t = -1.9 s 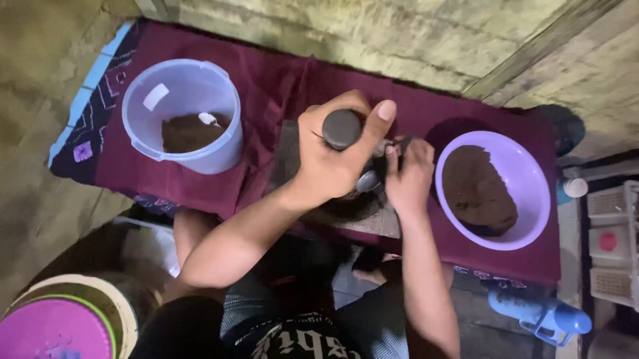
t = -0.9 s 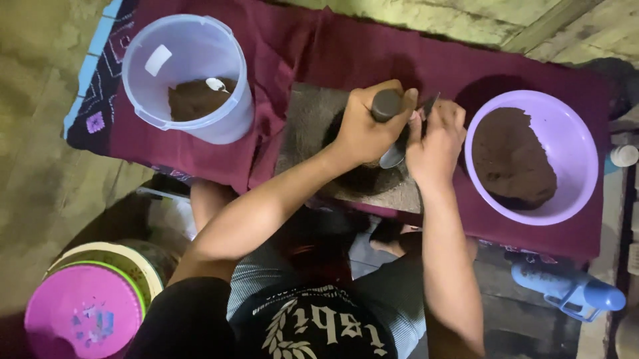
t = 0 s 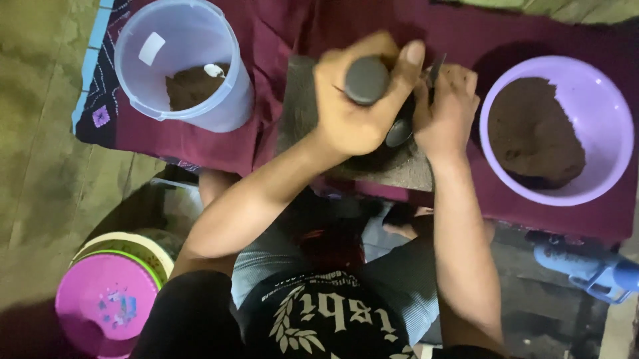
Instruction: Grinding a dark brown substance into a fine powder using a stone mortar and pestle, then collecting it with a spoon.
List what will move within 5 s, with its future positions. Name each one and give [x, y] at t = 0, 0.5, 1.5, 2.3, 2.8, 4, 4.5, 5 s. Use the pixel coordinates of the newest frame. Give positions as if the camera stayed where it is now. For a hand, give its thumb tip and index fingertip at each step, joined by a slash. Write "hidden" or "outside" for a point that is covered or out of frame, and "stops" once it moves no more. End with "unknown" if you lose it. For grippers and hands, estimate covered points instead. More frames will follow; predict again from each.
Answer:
dark stone pestle: [366, 85] [378, 88] [365, 75] [315, 57] [381, 62] [305, 28] [380, 58] [392, 62]
metal spoon: [414, 106] [416, 106] [411, 115] [413, 118] [411, 118] [414, 111] stops
left hand: [418, 53]/[400, 91] [409, 63]/[386, 95] [413, 56]/[380, 87] [278, 48]/[344, 73] [412, 46]/[388, 76] [330, 49]/[336, 37] [399, 38]/[381, 53] unknown
right hand: [422, 80]/[426, 79] [421, 78]/[426, 75] [416, 87]/[430, 84] [422, 90]/[433, 69] [421, 85]/[436, 59] [420, 83]/[432, 80] [423, 78]/[435, 58] [419, 81]/[431, 75]

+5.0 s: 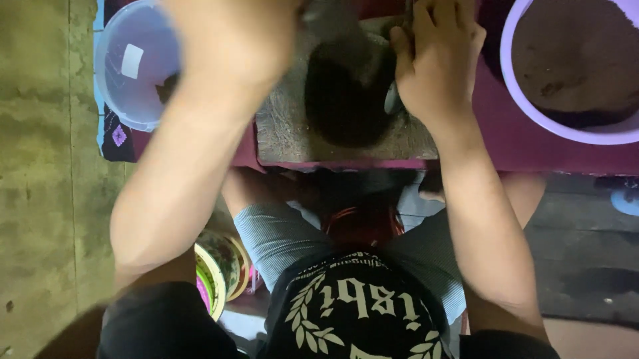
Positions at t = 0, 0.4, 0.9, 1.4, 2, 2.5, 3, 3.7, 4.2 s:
dark stone pestle: [349, 19] [353, 22] [262, 22] [347, 27] [325, 43] [281, 30] [318, 32] [339, 47] [271, 80]
metal spoon: [398, 72] [399, 81] [398, 61] [399, 71] [402, 58] [400, 61] [399, 70] [399, 62] [398, 62]
right hand: [400, 31]/[412, 21] [400, 42]/[413, 38] [398, 35]/[411, 33] [399, 35]/[413, 37] [408, 36]/[412, 40] [398, 34]/[409, 38] [396, 32]/[408, 31] [398, 32]/[408, 31] [404, 38]/[410, 36]

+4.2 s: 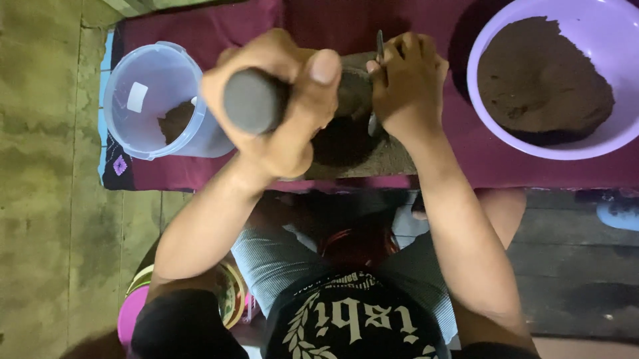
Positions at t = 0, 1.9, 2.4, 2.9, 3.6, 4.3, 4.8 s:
dark stone pestle: [260, 102] [270, 123] [231, 85] [289, 82] [241, 51] [215, 77] [317, 87]
metal spoon: [376, 88] [378, 89] [377, 90] [378, 101] [378, 89] [378, 91] [375, 100]
left hand: [332, 63]/[307, 91] [271, 91]/[252, 110] [293, 61]/[274, 94] [329, 57]/[304, 90] [292, 45]/[276, 76] [285, 16]/[280, 97] [359, 67]/[337, 98]

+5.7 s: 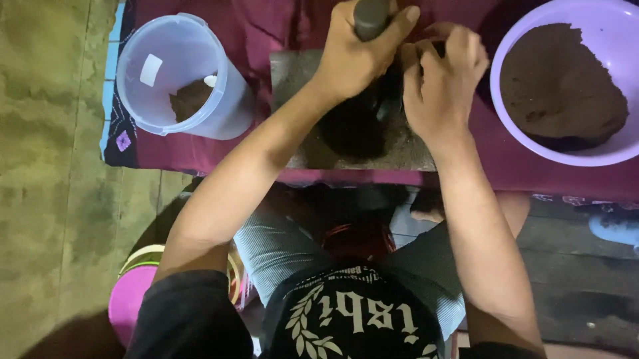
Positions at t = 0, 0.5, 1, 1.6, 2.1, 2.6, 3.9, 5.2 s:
dark stone pestle: [369, 35] [322, 23] [328, 36] [322, 33] [317, 33] [316, 43] [315, 48] [317, 49]
metal spoon: [397, 92] [378, 95] [357, 114] [348, 139] [341, 141] [366, 152] [368, 125] [365, 130]
left hand: [413, 11]/[382, 46] outside/[336, 25] outside/[341, 12] outside/[336, 18] [341, 0]/[324, 27] [340, 3]/[327, 28] [339, 6]/[324, 32] [342, 5]/[330, 26]
right hand: [409, 50]/[412, 61] [377, 83]/[380, 84] [382, 83]/[385, 93] [358, 132]/[357, 132] [351, 137]/[349, 137] [383, 134]/[384, 142] [380, 127]/[380, 124] [381, 139]/[376, 135]

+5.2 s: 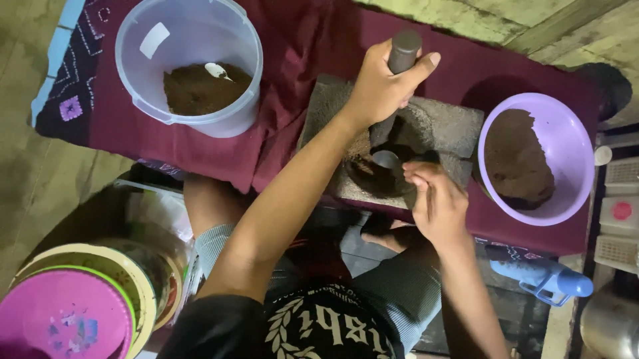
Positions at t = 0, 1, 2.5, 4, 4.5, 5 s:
dark stone pestle: [394, 85] [396, 86] [402, 87] [402, 63] stops
metal spoon: [402, 166] [428, 163] [419, 134] [421, 135] [433, 132] [430, 143]
left hand: [438, 57]/[415, 69] [439, 59]/[414, 71] [436, 43]/[423, 46] [414, 12]/[409, 19] stops
right hand: [418, 177]/[412, 172] [449, 174]/[434, 170] [419, 131]/[418, 133] [423, 135]/[420, 137] [444, 125]/[438, 125] [445, 131]/[433, 137]

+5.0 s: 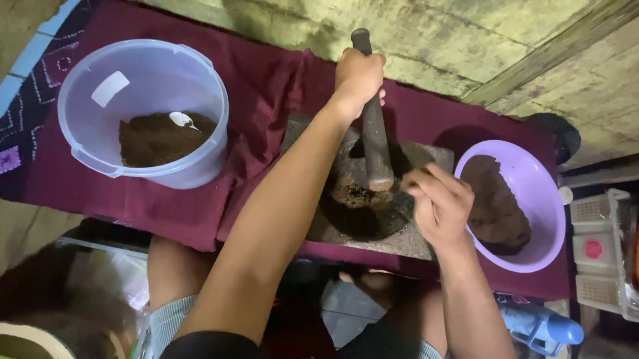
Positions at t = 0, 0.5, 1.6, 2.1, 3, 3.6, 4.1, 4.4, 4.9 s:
dark stone pestle: [371, 112] [366, 104] [364, 100] [364, 96] [363, 98] [362, 103] [359, 104] [358, 102] [359, 98]
metal spoon: [404, 189] [395, 171] [387, 162] [381, 163] [401, 168] [379, 179] [392, 183] [392, 191] [419, 168]
left hand: [378, 62]/[376, 68] [366, 56]/[367, 60] [340, 100]/[341, 104] [362, 72]/[363, 77] [372, 55]/[370, 58] [378, 47]/[367, 53] [373, 36]/[365, 44] [373, 33]/[365, 41] [377, 29]/[368, 40]
right hand: [419, 177]/[407, 183] [403, 172]/[405, 182] [401, 162]/[397, 176] [400, 162]/[395, 177] [415, 154]/[414, 161] [390, 175]/[383, 174] [394, 174]/[392, 174] [401, 178]/[396, 185] [429, 151]/[426, 157]

